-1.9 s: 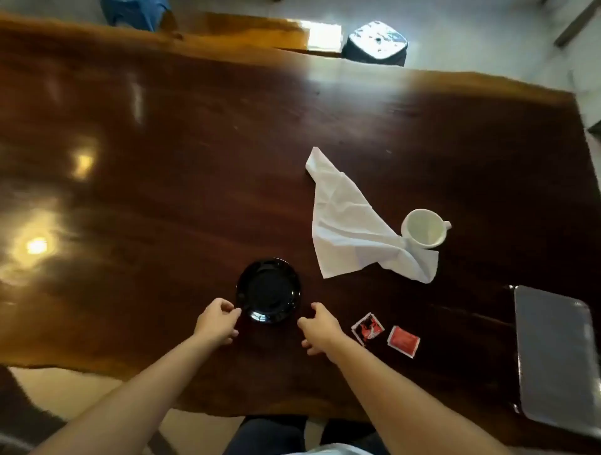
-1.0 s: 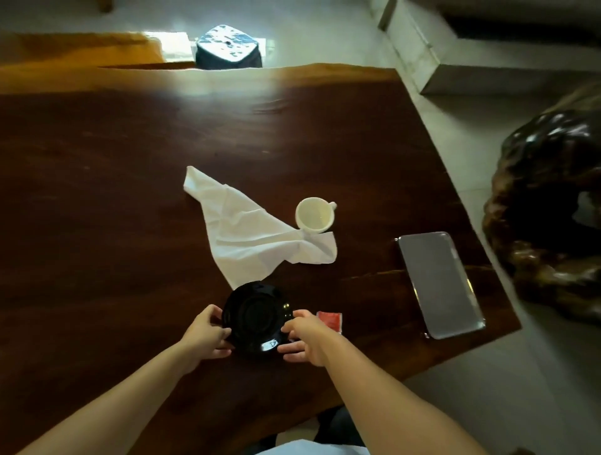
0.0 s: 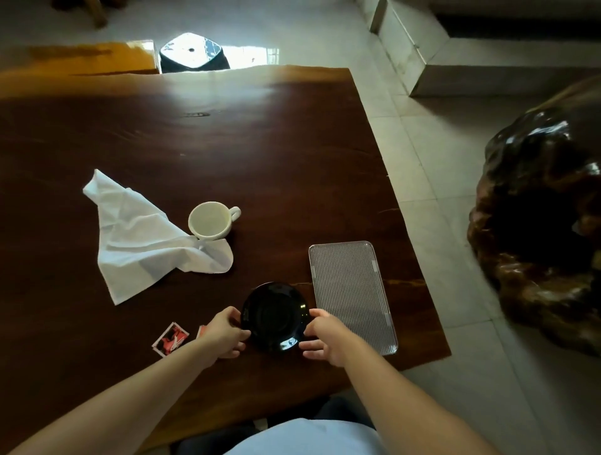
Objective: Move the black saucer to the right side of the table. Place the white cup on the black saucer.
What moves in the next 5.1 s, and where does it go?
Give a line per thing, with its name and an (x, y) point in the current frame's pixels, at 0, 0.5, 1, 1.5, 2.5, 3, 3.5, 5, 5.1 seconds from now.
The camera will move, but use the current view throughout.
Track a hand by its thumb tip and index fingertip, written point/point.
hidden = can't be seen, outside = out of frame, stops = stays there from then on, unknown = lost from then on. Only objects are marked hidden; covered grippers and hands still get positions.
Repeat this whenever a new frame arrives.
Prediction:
white cup: (211, 221) (211, 221) (211, 221) (211, 221) (222, 231) (239, 242) (268, 284) (278, 306) (278, 306)
left hand: (248, 332)/(245, 321) (252, 328)/(251, 316) (243, 322)/(241, 312) (202, 247)/(197, 240) (222, 249)/(211, 223) (221, 261)/(225, 227) (264, 305)/(260, 271) (242, 318)/(244, 282) (233, 309)/(237, 283)
right hand: (308, 335)/(309, 312) (305, 326)/(313, 308) (308, 311)/(310, 307) (254, 230)/(251, 225) (228, 244)/(229, 219) (245, 261)/(252, 234) (266, 309)/(278, 275) (303, 303)/(309, 272) (302, 287)/(303, 268)

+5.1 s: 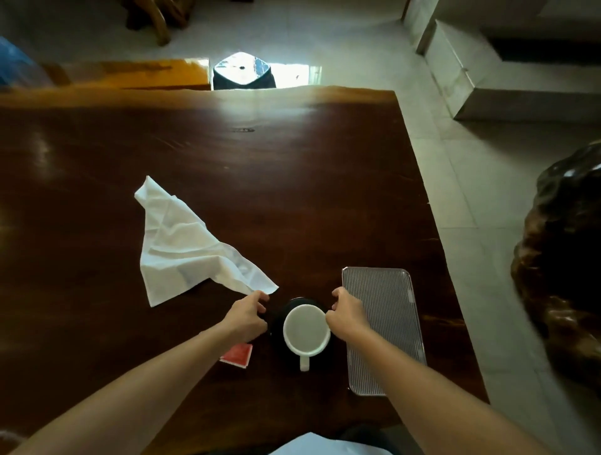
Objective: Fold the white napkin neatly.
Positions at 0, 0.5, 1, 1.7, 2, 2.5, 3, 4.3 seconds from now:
white cloth napkin: (186, 246) (187, 247) (181, 245) (139, 215) (87, 146) (66, 107) (146, 258) (179, 286)
left hand: (261, 328)/(267, 300) (228, 286)/(234, 272) (226, 254)/(221, 254) outside/(3, 183) outside outside outside (85, 239)/(84, 247)
right hand: (332, 313)/(334, 292) (267, 290)/(265, 280) (228, 267)/(234, 282) (120, 190)/(129, 196) (71, 69)/(86, 70) (90, 33)/(103, 31) (196, 292)/(195, 293) (232, 214)/(233, 221)

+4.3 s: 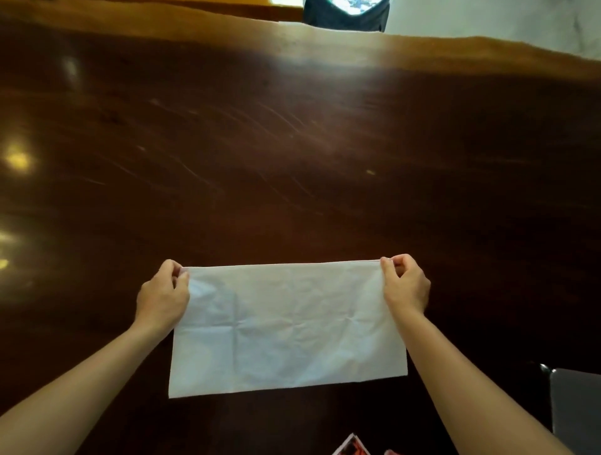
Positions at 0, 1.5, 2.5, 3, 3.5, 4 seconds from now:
white cloth napkin: (289, 326) (283, 303) (294, 319) (295, 307) (326, 295) (314, 246)
left hand: (185, 268)/(185, 280) (234, 401)/(213, 388) (246, 313)/(250, 293) (227, 294)/(229, 297) (277, 272)/(282, 246) (219, 200)/(217, 200)
right hand: (388, 256)/(387, 265) (347, 281)/(370, 234) (345, 321)/(342, 313) (363, 310)/(360, 308) (385, 279)/(379, 280) (418, 229)/(413, 222)

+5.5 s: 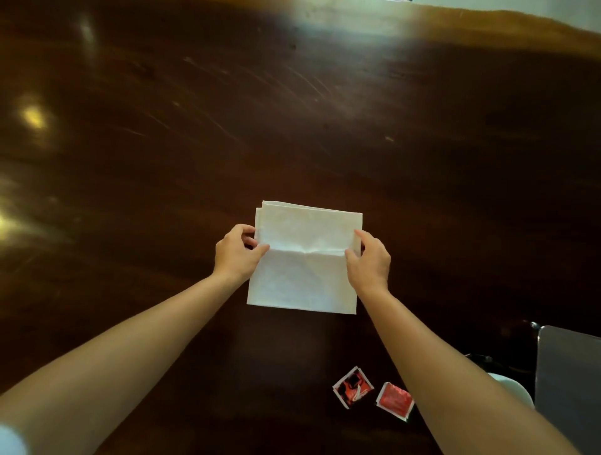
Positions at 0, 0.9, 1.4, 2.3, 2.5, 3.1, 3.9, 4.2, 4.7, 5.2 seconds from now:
white cloth napkin: (306, 258) (302, 254) (296, 258) (287, 257) (288, 256) (280, 239) (282, 265) (289, 254) (333, 293) (443, 378)
left hand: (268, 242)/(255, 228) (266, 208)/(257, 194) (252, 210)/(250, 213) (246, 260)/(242, 243) (244, 266)/(241, 245) (230, 229)/(230, 226) (263, 265)/(270, 259) (271, 273)/(288, 261) (306, 314)/(316, 293) (420, 411)/(425, 396)
right hand: (353, 247)/(358, 228) (345, 221)/(359, 208) (348, 215)/(349, 211) (337, 251)/(336, 247) (341, 253)/(337, 242) (336, 230)/(335, 228) (305, 233)/(304, 232) (276, 273)/(276, 262) (354, 324)/(341, 317) (467, 448)/(478, 411)

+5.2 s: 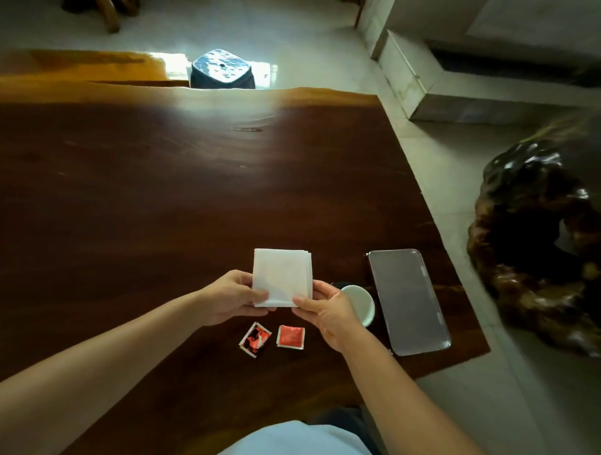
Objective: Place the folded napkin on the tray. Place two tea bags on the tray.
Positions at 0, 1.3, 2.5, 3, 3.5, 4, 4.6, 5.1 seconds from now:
white cloth napkin: (283, 278) (405, 274) (400, 267) stops
red tea bag packet: (255, 340) (255, 340) (255, 340) (255, 340) (255, 340) (256, 338) (262, 342) (284, 339)
red tea bag packet: (291, 337) (291, 337) (291, 337) (291, 337) (291, 337) (286, 336) (297, 325) (309, 332)
left hand: (268, 297)/(274, 292) (407, 285)/(401, 285) (393, 277)/(380, 273) (349, 292)/(349, 289) (259, 332)/(264, 329) (257, 344)/(244, 329) (260, 347)/(252, 327) (289, 346)/(289, 340)
right hand: (292, 300)/(299, 282) (432, 283)/(424, 277) (429, 284)/(423, 280) (380, 285)/(372, 284) (307, 327)/(302, 323) (290, 341)/(290, 317) (301, 325)/(293, 318) (320, 328)/(313, 323)

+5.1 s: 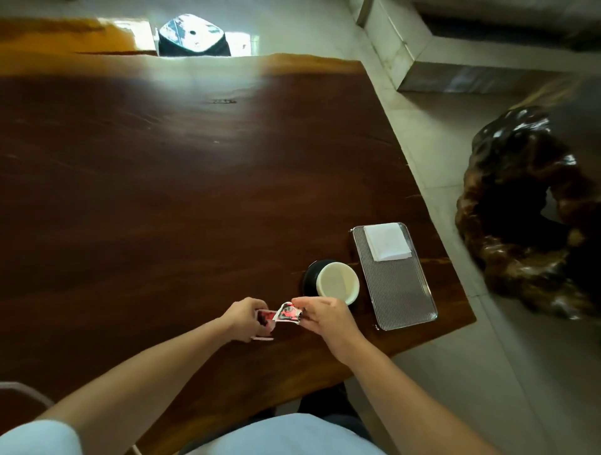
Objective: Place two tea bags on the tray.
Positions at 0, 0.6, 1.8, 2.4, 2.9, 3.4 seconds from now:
red tea bag packet: (266, 321) (286, 310) (407, 277) (394, 288) stops
red tea bag packet: (289, 312) (292, 298) (430, 279) (417, 290) stops
left hand: (271, 328)/(271, 322) (289, 314)/(298, 302) (407, 281)/(406, 289) (393, 296)/(396, 306) (389, 296)/(391, 312) (394, 300)/(392, 313)
right hand: (301, 308)/(293, 304) (296, 302)/(299, 284) (438, 290)/(435, 282) (427, 295)/(427, 297) (419, 295)/(424, 302) (423, 293)/(426, 300)

